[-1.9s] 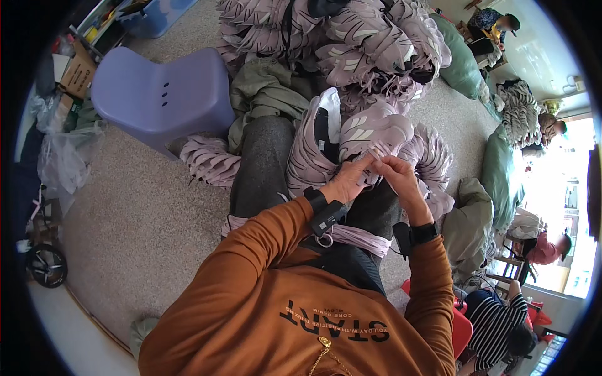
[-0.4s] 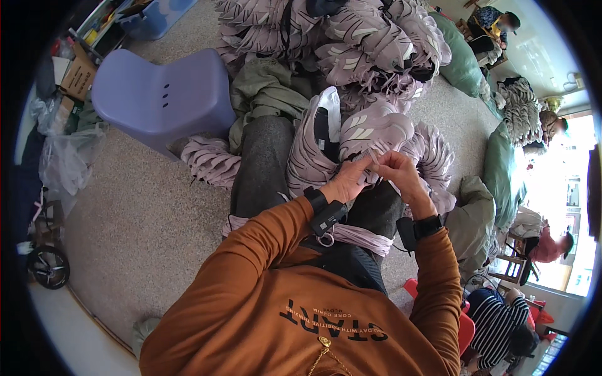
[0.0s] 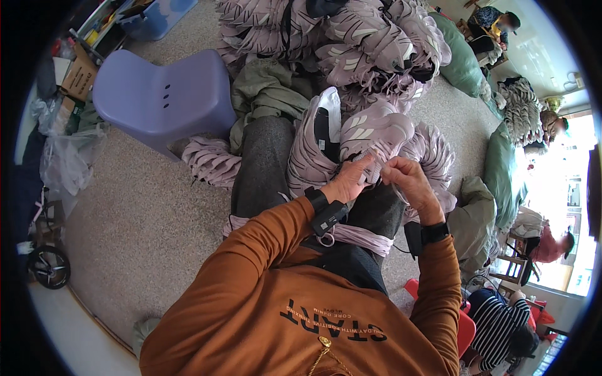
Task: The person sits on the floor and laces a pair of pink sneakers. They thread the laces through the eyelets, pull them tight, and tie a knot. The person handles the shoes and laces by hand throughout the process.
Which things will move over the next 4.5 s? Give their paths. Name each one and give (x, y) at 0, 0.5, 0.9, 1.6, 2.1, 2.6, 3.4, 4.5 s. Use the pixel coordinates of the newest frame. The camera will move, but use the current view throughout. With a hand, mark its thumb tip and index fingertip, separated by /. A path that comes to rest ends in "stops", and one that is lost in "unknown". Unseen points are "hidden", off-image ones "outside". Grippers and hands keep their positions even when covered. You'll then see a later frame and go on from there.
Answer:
pink shoelace: (381, 161) (372, 112) (373, 149) (386, 157) (375, 149) (366, 158) (379, 153) (377, 153)
left hand: (373, 155)/(374, 153) (367, 140)/(373, 146) (369, 159)/(373, 154) (371, 153)/(374, 151) (368, 153)/(372, 151) (367, 156)/(371, 154) (372, 156)/(376, 156) (370, 184)/(367, 185)
right hand: (385, 168)/(383, 171) (396, 86)/(376, 80) (374, 156)/(377, 164) (408, 169)/(409, 169) (379, 150)/(379, 146) (371, 154)/(373, 151) (382, 164)/(387, 166) (387, 168)/(387, 172)

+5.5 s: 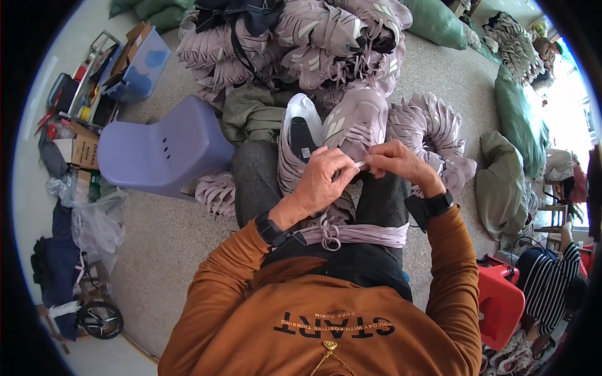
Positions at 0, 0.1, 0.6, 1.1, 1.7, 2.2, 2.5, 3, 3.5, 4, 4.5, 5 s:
pink shoelace: (361, 162) (364, 158) (382, 150) (378, 154) (366, 143) (365, 143) (363, 140) (362, 138) (357, 137) (359, 152) (369, 148) (358, 144)
left hand: (354, 175)/(352, 173) (352, 177)/(352, 174) (342, 162)/(344, 161) (351, 150)/(356, 146) (351, 153)/(358, 149) (350, 153)/(357, 149) (352, 154)/(358, 149) (354, 155)/(361, 152) (357, 153)/(360, 152) (355, 154)/(361, 155) (349, 140)/(351, 130) (318, 129)/(319, 127)
right hand: (370, 158)/(370, 168) (386, 163)/(387, 170) (516, 179)/(511, 173) (426, 160)/(422, 153) (374, 151)/(375, 152) (373, 151)/(375, 149) (372, 147)/(373, 146) (372, 146)/(371, 144) (359, 145)/(359, 141) (335, 117)/(338, 116) (390, 131)/(389, 130) (393, 166)/(397, 166)

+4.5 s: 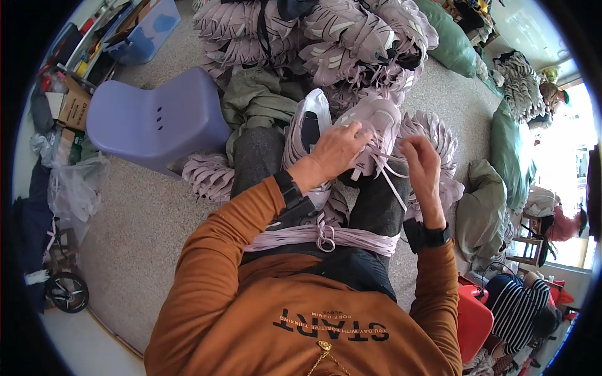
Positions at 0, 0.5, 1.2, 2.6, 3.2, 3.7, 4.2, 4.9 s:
pink shoelace: (380, 158) (371, 152) (370, 147) (373, 146) (363, 172) (368, 142) (374, 144) (374, 143)
left hand: (362, 147)/(366, 137) (339, 130)/(341, 128) (339, 153)/(341, 141) (365, 155)/(368, 149) (373, 151)/(371, 149) (354, 153)/(356, 148) (369, 157)/(373, 151) (369, 156)/(371, 151)
right hand: (405, 146)/(404, 145) (396, 178)/(400, 180) (394, 176)/(397, 174) (367, 177)/(376, 177) (367, 188)/(371, 186) (373, 157)/(376, 151) (380, 161)/(385, 160) (378, 165)/(386, 151)

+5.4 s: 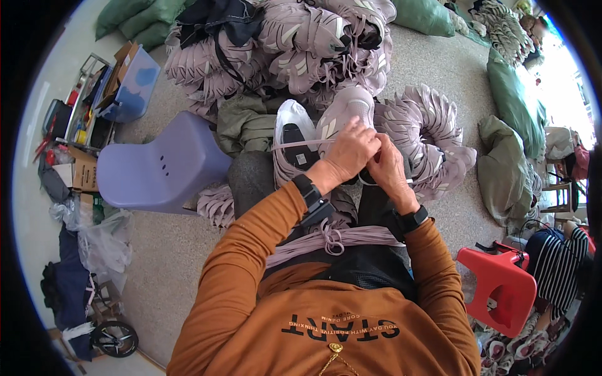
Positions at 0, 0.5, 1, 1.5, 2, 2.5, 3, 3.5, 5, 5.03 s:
pink shoelace: (315, 143) (359, 136) (353, 139) (348, 138) (351, 139) stops
left hand: (369, 146)/(370, 142) (357, 148)/(360, 142) (342, 150)/(339, 141) (314, 151)/(317, 151) (331, 155)/(330, 144) (261, 132)/(269, 125) (188, 133)/(188, 135) (327, 141)/(327, 143) (365, 162)/(364, 146) (365, 161)/(364, 147)
right hand: (370, 154)/(374, 139) (366, 150)/(364, 141) (371, 154)/(371, 151) (360, 152)/(365, 147) (364, 179)/(372, 179) (438, 154)/(431, 163) (495, 173)/(490, 176) (438, 156)/(434, 154) (374, 154)/(377, 151) (374, 154)/(376, 152)

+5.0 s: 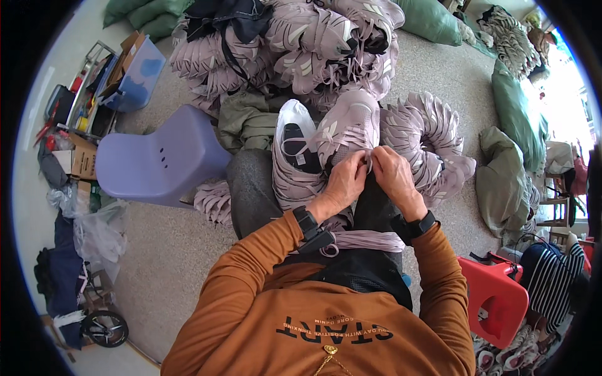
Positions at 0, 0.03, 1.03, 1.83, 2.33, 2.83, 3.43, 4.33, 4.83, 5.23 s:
pink shoelace: (354, 141) (354, 142) (338, 153) (360, 145) (364, 145) (361, 143) (351, 145) (346, 141) (343, 142) (364, 150)
left hand: (364, 166)/(364, 150) (364, 165)/(364, 151) (266, 170)/(273, 171) (355, 155)/(357, 149) (363, 152)/(363, 147) (356, 162)/(353, 155) (327, 189)/(328, 188) (338, 155)/(331, 139) (332, 151)/(330, 145) (336, 153)/(332, 146)
right hand: (374, 158)/(376, 156) (373, 158)/(376, 157) (367, 163)/(373, 151) (376, 161)/(373, 157) (379, 161)/(378, 165) (372, 158)/(376, 158) (368, 164)/(368, 161) (349, 153)/(345, 148) (345, 151)/(349, 151) (443, 198)/(445, 201)

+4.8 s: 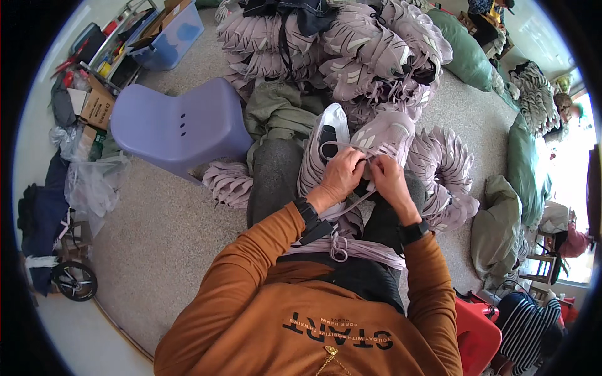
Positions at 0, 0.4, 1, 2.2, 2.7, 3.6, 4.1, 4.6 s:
pink sneaker upper: (384, 144) (385, 147) (386, 148) (384, 144) (392, 153) (381, 149) stops
pink shoelace: (373, 156) (388, 168) (383, 163) (365, 207) (387, 166) (379, 161) stops
left hand: (362, 162)/(362, 156) (365, 165)/(363, 157) (371, 150)/(371, 156) (384, 172)/(386, 165) (307, 136)/(316, 137) (355, 158)/(354, 159) (358, 161)/(356, 159) (363, 162)/(359, 160)
right hand: (374, 165)/(376, 166) (446, 229)/(447, 232) (395, 184)/(399, 184) (367, 224)/(368, 223) (454, 207)/(443, 216) (415, 193)/(411, 190) (402, 191)/(402, 191) (399, 183)/(401, 182)

